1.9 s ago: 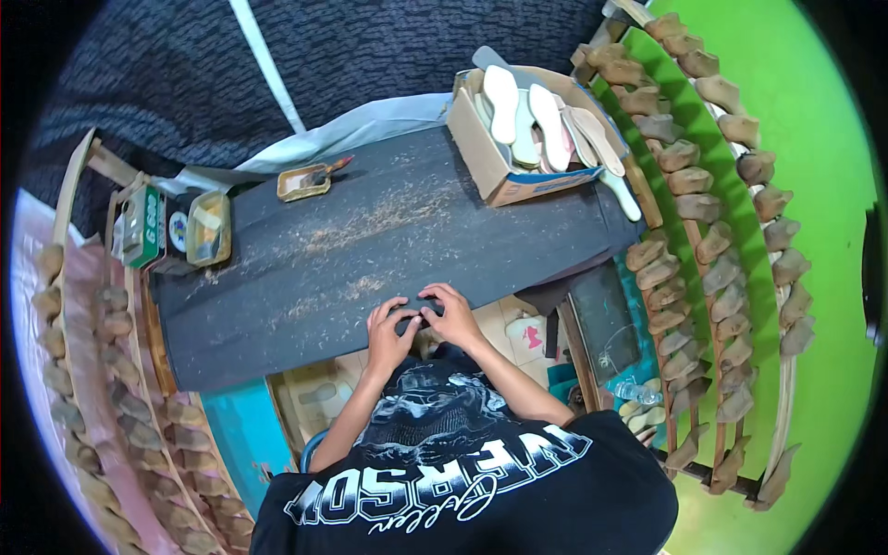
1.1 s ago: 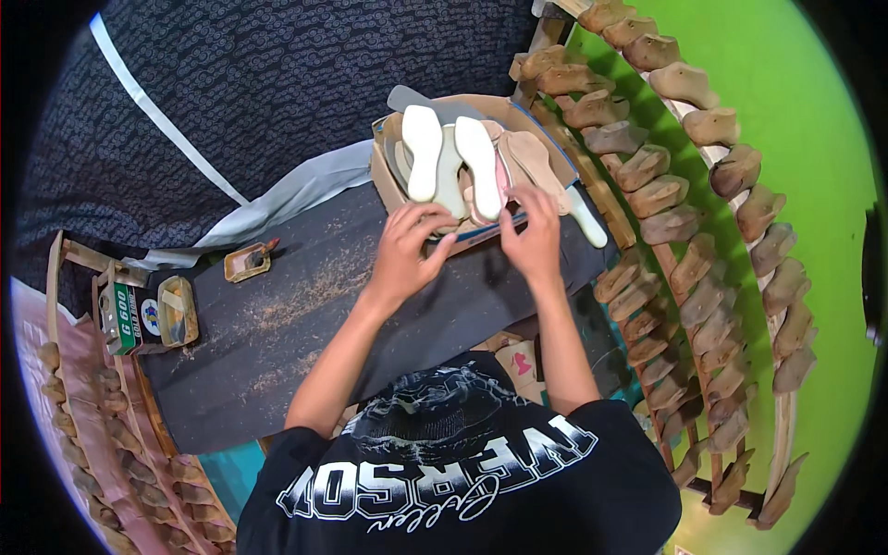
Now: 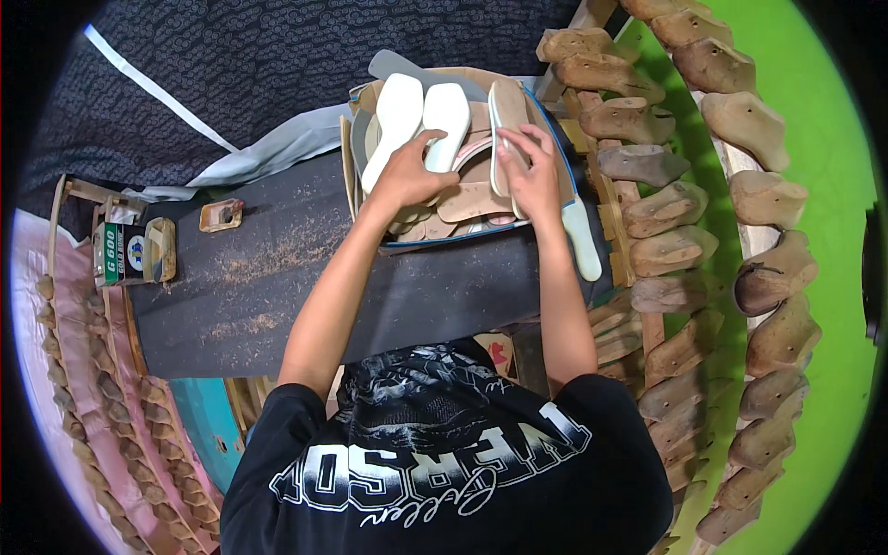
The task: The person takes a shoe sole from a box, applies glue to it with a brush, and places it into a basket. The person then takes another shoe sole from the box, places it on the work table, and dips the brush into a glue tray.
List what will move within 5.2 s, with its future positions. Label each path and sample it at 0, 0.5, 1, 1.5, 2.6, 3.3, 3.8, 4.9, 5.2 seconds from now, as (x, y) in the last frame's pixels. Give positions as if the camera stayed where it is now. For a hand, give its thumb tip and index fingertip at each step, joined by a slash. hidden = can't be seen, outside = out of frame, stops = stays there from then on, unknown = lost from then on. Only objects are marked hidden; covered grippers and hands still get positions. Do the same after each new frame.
tan and cream shoe sole: (509, 139) (515, 142) (317, 246) (252, 308) (237, 316) stops
glue brush with red-tipped handle: (232, 211) (232, 211) (232, 211) (232, 211) (232, 211) (227, 210) (223, 211) (261, 252) (270, 302)
left hand: (454, 181)/(438, 137) (455, 179)/(430, 138) (284, 208)/(282, 202) (227, 307)/(226, 308) (232, 271)/(210, 237) (245, 260)/(221, 226) (235, 259)/(220, 229) (233, 280)/(221, 254) (241, 339)/(226, 303)
right hand: (492, 157)/(499, 133) (503, 151)/(528, 124) (359, 287)/(358, 229) (289, 296)/(294, 283) (267, 271)/(273, 268) (232, 214)/(235, 207) (234, 217)/(231, 209) (265, 250)/(272, 241) (266, 307)/(279, 288)

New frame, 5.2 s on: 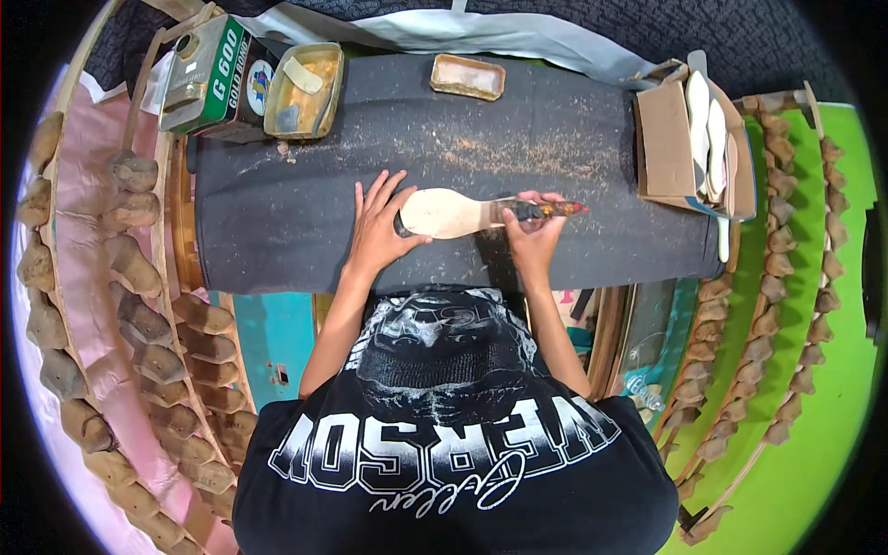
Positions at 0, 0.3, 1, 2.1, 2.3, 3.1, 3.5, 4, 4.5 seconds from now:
tan and cream shoe sole: (459, 215) (468, 218) (475, 219) (480, 215) (478, 218) (479, 218) (480, 213) (475, 214) (471, 221)
glue brush with red-tipped handle: (538, 210) (513, 206) (529, 198) (462, 253) (532, 204) (569, 174) (467, 229) (460, 230) (482, 172)
left hand: (430, 243)/(413, 191) (445, 248)/(423, 203) (439, 248)/(424, 205) (442, 254)/(424, 216) (444, 253)/(425, 216) (442, 258)/(428, 217) stops
right hand: (504, 211)/(540, 195) (487, 212)/(510, 201) (510, 206)/(523, 194) (454, 258)/(457, 242) (509, 210)/(516, 203) (541, 177)/(553, 175) (457, 232)/(459, 219) (467, 230)/(459, 220) (467, 191)/(476, 181)

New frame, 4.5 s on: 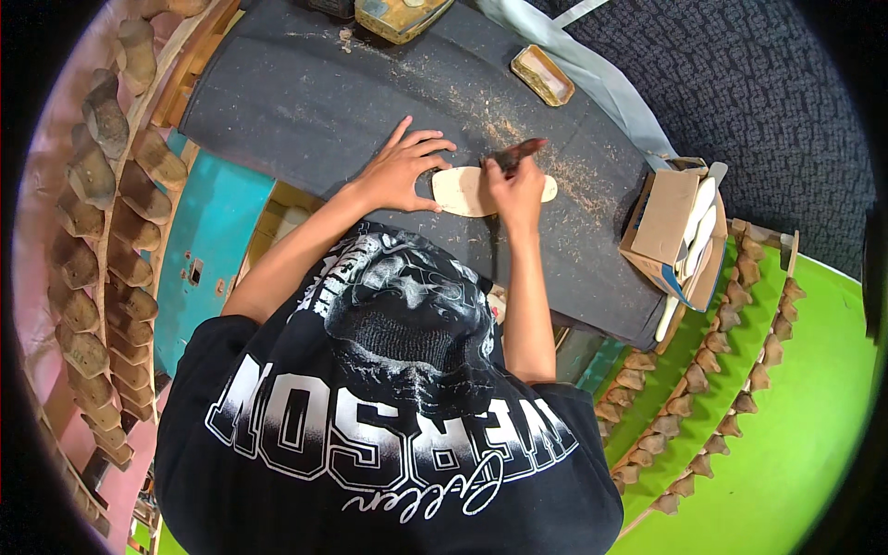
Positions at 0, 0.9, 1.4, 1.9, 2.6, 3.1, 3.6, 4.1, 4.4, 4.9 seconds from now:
glue brush with red-tipped handle: (513, 154) (474, 192) (473, 201) (569, 190) (584, 196) (549, 191) (452, 240) (486, 218) (523, 204) (452, 215)
right hand: (489, 163)/(502, 159) (448, 199)/(457, 189) (459, 204)/(467, 188) (557, 183)/(568, 181) (566, 187)/(573, 183) (540, 188)/(544, 182) (456, 232)/(456, 209) (489, 223)/(491, 187) (522, 204)/(527, 185) (451, 218)/(451, 193)

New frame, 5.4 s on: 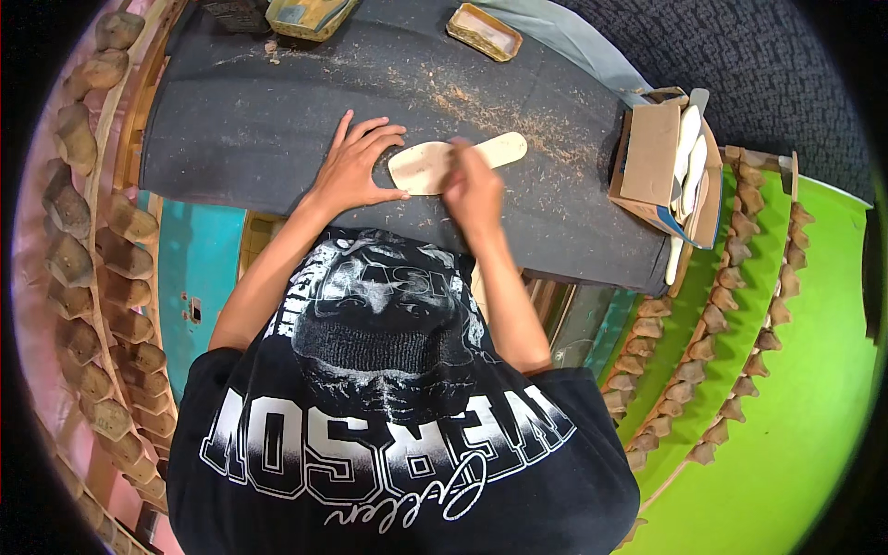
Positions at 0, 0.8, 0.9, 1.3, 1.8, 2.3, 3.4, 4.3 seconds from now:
glue brush with red-tipped handle: (455, 172) (453, 156) (470, 145) (404, 199) (507, 171) (556, 143) (452, 198) (537, 138)
left hand: (403, 193)/(404, 144) (400, 191)/(389, 161) (401, 192)/(389, 161) (399, 193)/(408, 146) stops
right hand: (457, 168)/(454, 148) (451, 161)/(440, 141) (473, 148)/(464, 130) (412, 196)/(401, 176) (506, 170)/(505, 146) (543, 148)/(544, 132) (460, 188)/(452, 167) (527, 141)/(530, 128)

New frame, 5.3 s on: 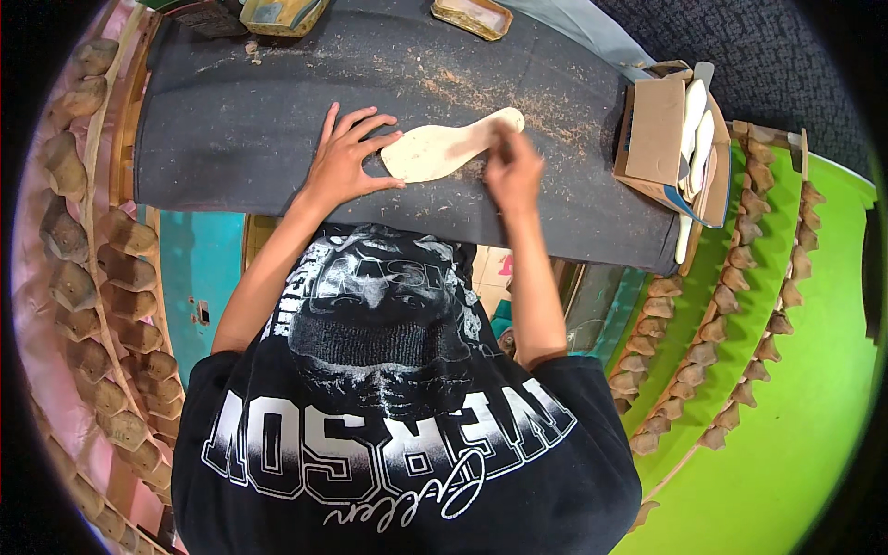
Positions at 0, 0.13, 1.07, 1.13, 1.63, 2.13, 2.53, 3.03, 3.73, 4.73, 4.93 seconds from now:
glue brush with red-tipped handle: (501, 148) (556, 125) (398, 207) (403, 203) (429, 188) (499, 147) (515, 136) (462, 170) (492, 143) (442, 176) (528, 124)
right hand: (494, 146)/(494, 129) (541, 126)/(546, 111) (409, 195)/(399, 177) (420, 187)/(410, 168) (436, 182)/(428, 160) (498, 143)/(497, 122) (509, 140)/(508, 120) (456, 166)/(455, 151) (488, 139)/(486, 117) (451, 167)/(444, 144) (521, 122)/(523, 112)

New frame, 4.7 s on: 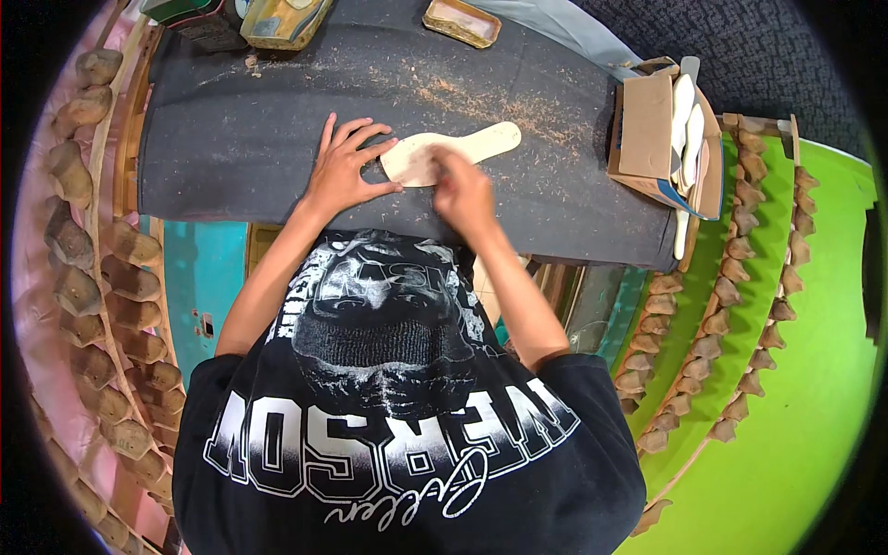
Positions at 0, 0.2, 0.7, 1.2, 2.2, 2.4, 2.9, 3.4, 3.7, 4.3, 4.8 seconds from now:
tan and cream shoe sole: (451, 151) (447, 152) (448, 153) (451, 149) (448, 155) (448, 155) (448, 155) (445, 155) (455, 169) (471, 217) (429, 321)
glue brush with red-tipped handle: (440, 180) (522, 127) (479, 149) (418, 169) (548, 61) (528, 26) (511, 30) stops
left hand: (397, 187)/(396, 143) (396, 187)/(395, 142) (398, 189)/(396, 143) (393, 185)/(394, 143) (417, 166)/(421, 92) (445, 113)/(453, 40) (433, 113)/(429, 56) (401, 166)/(383, 144) (397, 165)/(391, 149) (389, 223)/(395, 222) (376, 347)/(388, 341)
right hand: (448, 172)/(440, 150) (515, 126)/(516, 116) (479, 142)/(475, 126) (424, 164)/(416, 144) (529, 53)/(532, 52) (505, 18)/(508, 28) (531, 63)/(540, 64) (499, 130)/(509, 118) (512, 157)/(519, 151) (531, 214)/(528, 213) (491, 270)/(491, 268)

